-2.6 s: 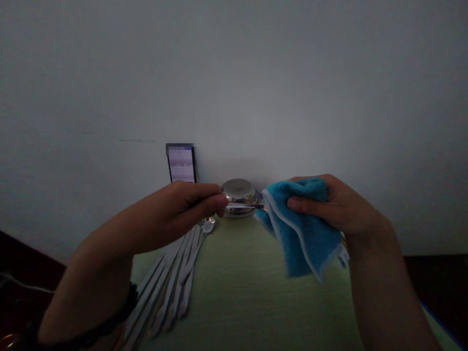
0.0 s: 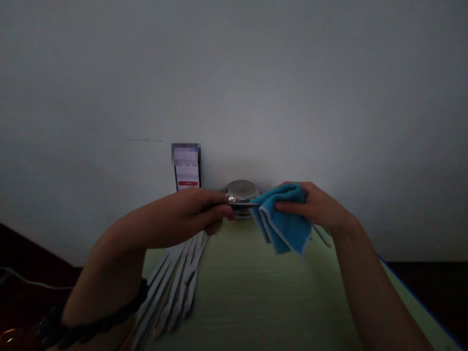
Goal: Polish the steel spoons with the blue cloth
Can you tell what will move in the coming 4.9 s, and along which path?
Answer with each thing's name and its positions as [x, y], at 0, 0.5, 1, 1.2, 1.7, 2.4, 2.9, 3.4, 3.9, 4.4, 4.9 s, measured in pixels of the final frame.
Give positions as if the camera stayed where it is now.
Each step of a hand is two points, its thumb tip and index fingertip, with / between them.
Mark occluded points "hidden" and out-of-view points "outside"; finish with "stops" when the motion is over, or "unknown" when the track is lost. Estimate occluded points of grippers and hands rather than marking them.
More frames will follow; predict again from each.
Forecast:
blue cloth: [284, 219] [266, 227] [283, 222] [280, 224] [275, 231] [268, 233] [267, 234] [267, 234] [267, 234] [266, 233] [269, 220]
steel spoon: [247, 205] [239, 208] [245, 207] [243, 206] [242, 209] [239, 211] [238, 213] [238, 213] [238, 214] [238, 212] [238, 201]
left hand: [233, 213]/[226, 228] [236, 214]/[230, 227] [229, 214]/[224, 223] [233, 211]/[226, 220] [237, 212]/[220, 226] [237, 213]/[216, 228] [233, 215]/[216, 229] [230, 215]/[216, 231] [231, 216]/[215, 232] [234, 214]/[216, 229] [238, 207]/[222, 220]
right hand: [277, 204]/[272, 201] [255, 219]/[249, 214] [274, 207]/[276, 210] [271, 209]/[271, 210] [260, 216]/[259, 213] [255, 219]/[253, 212] [255, 221]/[253, 216] [256, 223]/[253, 217] [256, 223]/[251, 216] [255, 219]/[254, 212] [258, 206]/[260, 199]

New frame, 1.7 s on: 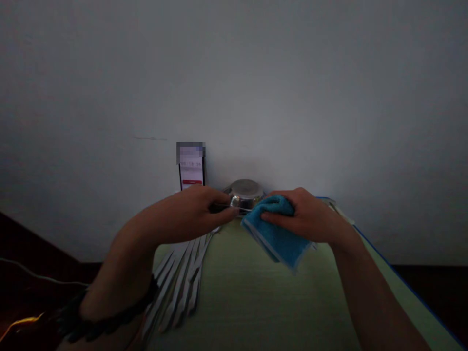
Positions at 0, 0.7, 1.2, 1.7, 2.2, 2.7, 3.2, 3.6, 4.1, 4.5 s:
blue cloth: [278, 232] [270, 233] [270, 234] [270, 234] [270, 234] [268, 233] [272, 220] [269, 216] [276, 227] [277, 234]
steel spoon: [245, 210] [242, 211] [242, 213] [241, 213] [241, 214] [242, 212] [241, 201] [238, 199] [257, 213] [257, 222]
left hand: [240, 213]/[224, 226] [241, 213]/[220, 227] [236, 215]/[220, 228] [234, 215]/[220, 231] [235, 216]/[219, 231] [238, 214]/[219, 228] [241, 207]/[225, 220] [238, 206]/[222, 218] [258, 213]/[245, 230] [266, 229]/[261, 246]
right hand: [263, 217]/[262, 214] [258, 219]/[256, 213] [258, 222]/[256, 217] [259, 223]/[256, 217] [259, 224]/[254, 216] [258, 219]/[257, 212] [261, 206]/[263, 200] [260, 201]/[263, 194] [283, 203]/[277, 209] [285, 213]/[277, 218]

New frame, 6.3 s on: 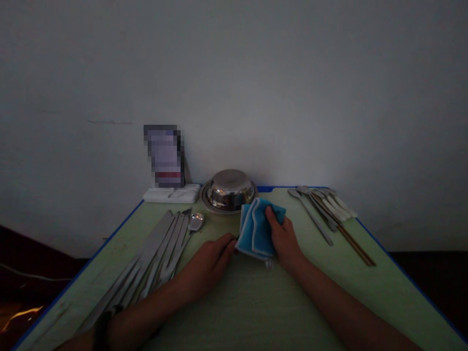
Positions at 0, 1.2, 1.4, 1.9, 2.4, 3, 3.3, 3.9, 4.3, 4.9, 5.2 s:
blue cloth: [260, 229] [259, 230] [259, 237] [260, 237] [260, 237] [254, 250] [253, 251] [250, 249] [251, 250] [254, 240] [262, 229]
steel spoon: [237, 239] [237, 241] [238, 240] [239, 241] [239, 239] [228, 248] [227, 249] hidden hidden hidden [239, 252]
left hand: [239, 243]/[238, 257] [238, 245]/[236, 261] [236, 242]/[237, 259] [240, 247]/[235, 263] [239, 243]/[235, 261] [246, 248]/[237, 229] [244, 248]/[246, 243] [241, 244]/[242, 246] [242, 248]/[242, 247] [237, 239]/[239, 233] [241, 253]/[234, 273]
right hand: [267, 211]/[262, 222] [266, 213]/[260, 220] [258, 222]/[258, 218] [259, 218]/[257, 219] [267, 213]/[260, 217] [249, 228]/[251, 227] [253, 226]/[257, 234] [254, 223]/[255, 233] [252, 223]/[257, 234] [261, 215]/[261, 227] [273, 208]/[268, 217]

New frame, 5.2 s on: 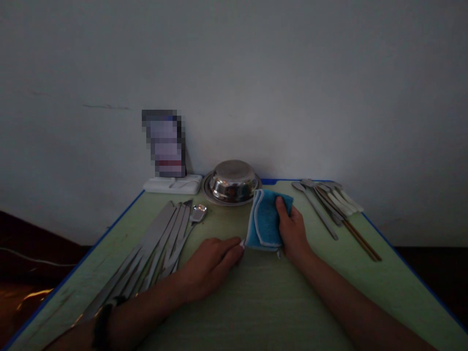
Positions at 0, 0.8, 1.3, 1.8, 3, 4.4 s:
blue cloth: [266, 221] [264, 222] [264, 225] [264, 225] [298, 217] [290, 172]
steel spoon: [242, 244] [243, 243] [247, 230] [246, 230] [227, 176] [238, 173]
left hand: [245, 246]/[238, 265] [247, 252]/[243, 266] [243, 242]/[242, 257] [242, 239]/[238, 257] [178, 175]/[179, 197] [219, 186]/[222, 196]
right hand: [278, 201]/[272, 210] [274, 201]/[269, 201] [271, 206]/[268, 201] [274, 204]/[269, 203] [281, 182]/[266, 179] [288, 137]/[292, 162]

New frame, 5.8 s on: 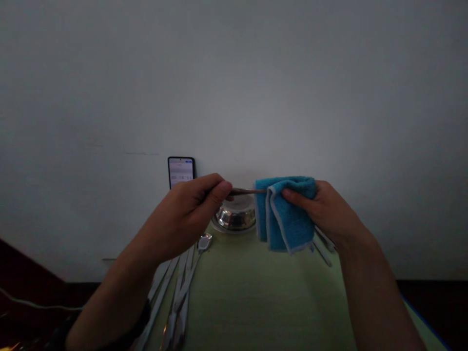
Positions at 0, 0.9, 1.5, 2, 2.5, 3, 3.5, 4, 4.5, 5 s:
blue cloth: [287, 214] [279, 239] [280, 220] [271, 200] [264, 238] [289, 186] [280, 193] [278, 236] [294, 237] [280, 247]
steel spoon: [250, 192] [256, 209] [244, 204] [241, 201] [224, 208] [257, 204] [259, 212] [239, 221] [251, 223] [243, 224]
left hand: [231, 190]/[225, 207] [258, 216]/[246, 234] [230, 206]/[219, 223] [232, 202]/[219, 225] [219, 204]/[203, 225] [262, 213]/[254, 230] [262, 224]/[257, 233] [237, 203]/[213, 234] [244, 213]/[236, 228] [245, 220]/[241, 226]
right hand: [284, 193]/[281, 198] [263, 229]/[263, 225] [271, 202]/[270, 201] [276, 180]/[270, 177] [256, 217]/[253, 221] [288, 171]/[280, 169] [282, 174]/[271, 173] [271, 219]/[266, 221] [278, 225]/[278, 225] [264, 235]/[266, 233]

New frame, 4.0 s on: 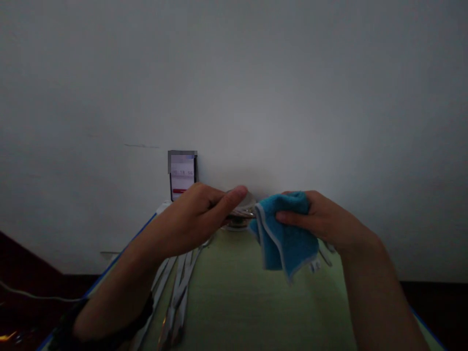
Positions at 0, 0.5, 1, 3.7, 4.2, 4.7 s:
blue cloth: [285, 233] [302, 234] [287, 245] [260, 259] [251, 260] [242, 260]
steel spoon: [245, 215] [257, 218] [248, 219] [226, 236] [220, 240] [216, 244]
left hand: [244, 197]/[218, 229] [251, 208]/[241, 224] [251, 215]/[246, 221] [184, 183]/[177, 177] [194, 197]/[173, 179] [193, 196]/[173, 178]
right hand: [279, 215]/[272, 217] [286, 221]/[285, 221] [271, 231]/[272, 230] [238, 240]/[242, 236] unknown

